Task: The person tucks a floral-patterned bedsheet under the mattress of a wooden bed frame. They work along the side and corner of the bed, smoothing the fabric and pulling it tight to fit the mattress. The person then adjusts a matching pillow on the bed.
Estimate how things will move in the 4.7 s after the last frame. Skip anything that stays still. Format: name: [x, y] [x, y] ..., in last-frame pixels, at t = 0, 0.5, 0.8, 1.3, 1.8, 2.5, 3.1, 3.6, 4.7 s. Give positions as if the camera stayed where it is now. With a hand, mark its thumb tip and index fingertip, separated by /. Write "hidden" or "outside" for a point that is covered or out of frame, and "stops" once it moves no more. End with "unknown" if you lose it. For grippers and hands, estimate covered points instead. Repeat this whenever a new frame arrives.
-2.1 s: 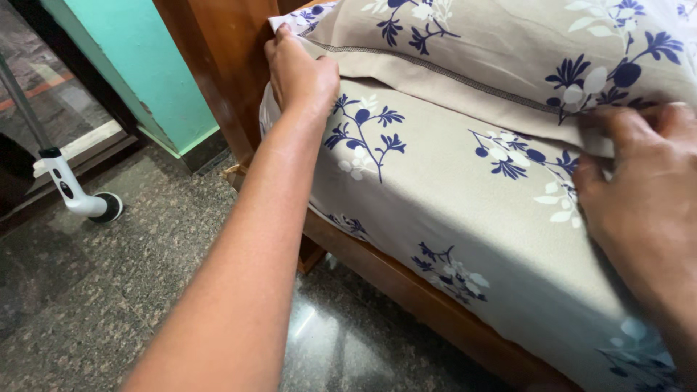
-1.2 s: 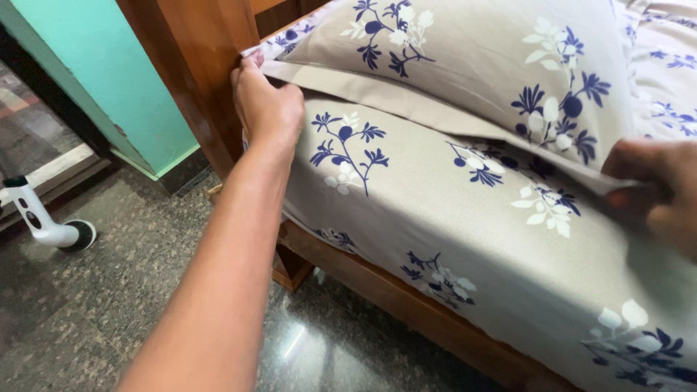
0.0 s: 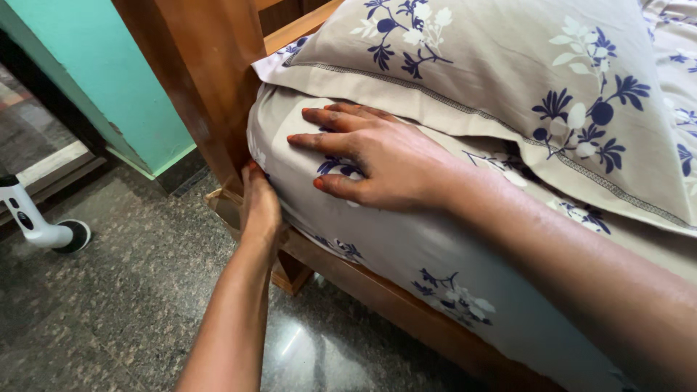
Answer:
beige floral bedsheet: [474, 261] [461, 256] [460, 255] [466, 258] [462, 257] [463, 257] [461, 258] [460, 259] [460, 266]
left hand: [249, 165]/[258, 163] [230, 138]/[244, 139] [245, 134]/[252, 132] [248, 179]/[254, 166] [269, 198]/[265, 196] [281, 218]/[281, 210] [261, 208]/[273, 201] [249, 187]/[263, 180] [267, 199]/[266, 197]

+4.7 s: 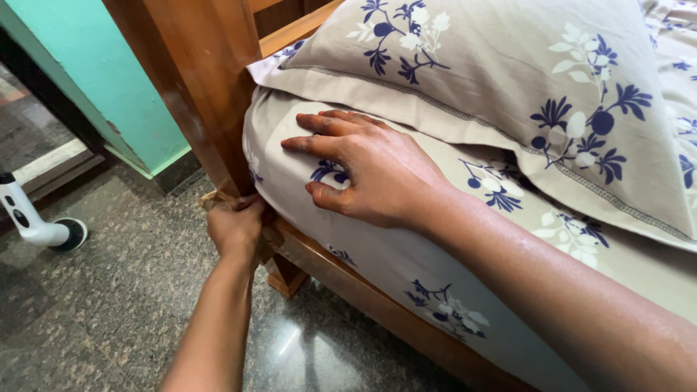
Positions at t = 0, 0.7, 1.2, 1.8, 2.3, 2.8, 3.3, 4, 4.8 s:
beige floral bedsheet: [457, 272] [456, 266] [453, 265] [455, 272] [460, 271] [492, 222] [450, 272] [647, 302] [647, 302]
left hand: [262, 201]/[262, 199] [260, 204]/[267, 192] [256, 181]/[275, 179] [256, 181]/[270, 175] [265, 195]/[287, 200] [300, 211]/[327, 212] [335, 234]/[370, 242] [475, 161]/[489, 100] [590, 194]/[634, 165]
right hand: [317, 193]/[285, 140] [316, 190]/[283, 140] [316, 190]/[284, 139] [321, 193]/[288, 141] [312, 193]/[293, 128] [326, 239]/[285, 196] [427, 219]/[420, 182] [523, 176]/[534, 155] [671, 138]/[677, 146]

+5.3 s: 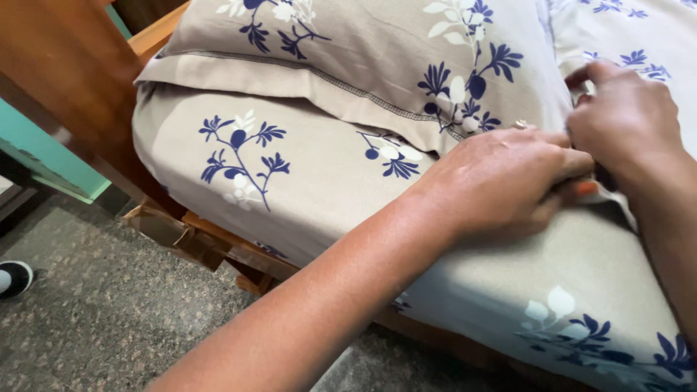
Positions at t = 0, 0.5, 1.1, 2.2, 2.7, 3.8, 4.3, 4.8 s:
beige floral bedsheet: [534, 267] [578, 228] [693, 217] outside outside outside outside outside
beige floral pillow: [376, 46] [352, 49] [362, 32] stops
left hand: [588, 187]/[580, 182] [577, 80]/[564, 65] [558, 94]/[551, 94] [597, 88]/[584, 66] [657, 103]/[635, 76] outside outside [680, 106]/[685, 102]
right hand: [590, 99]/[583, 73] [588, 99]/[587, 86] [655, 73]/[668, 72] outside outside outside outside outside

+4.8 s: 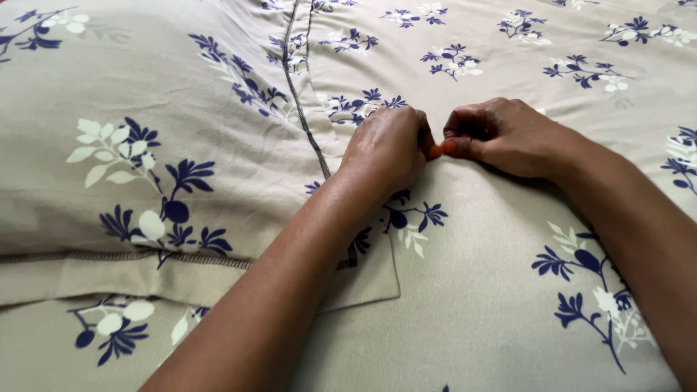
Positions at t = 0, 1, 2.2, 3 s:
beige floral bedsheet: [501, 207] [559, 186] [601, 219] [529, 290]
left hand: [426, 155]/[429, 150] [567, 214]/[534, 186] [297, 378]/[286, 329] outside
right hand: [435, 150]/[448, 146] [590, 171]/[588, 166] [405, 315]/[394, 288] outside

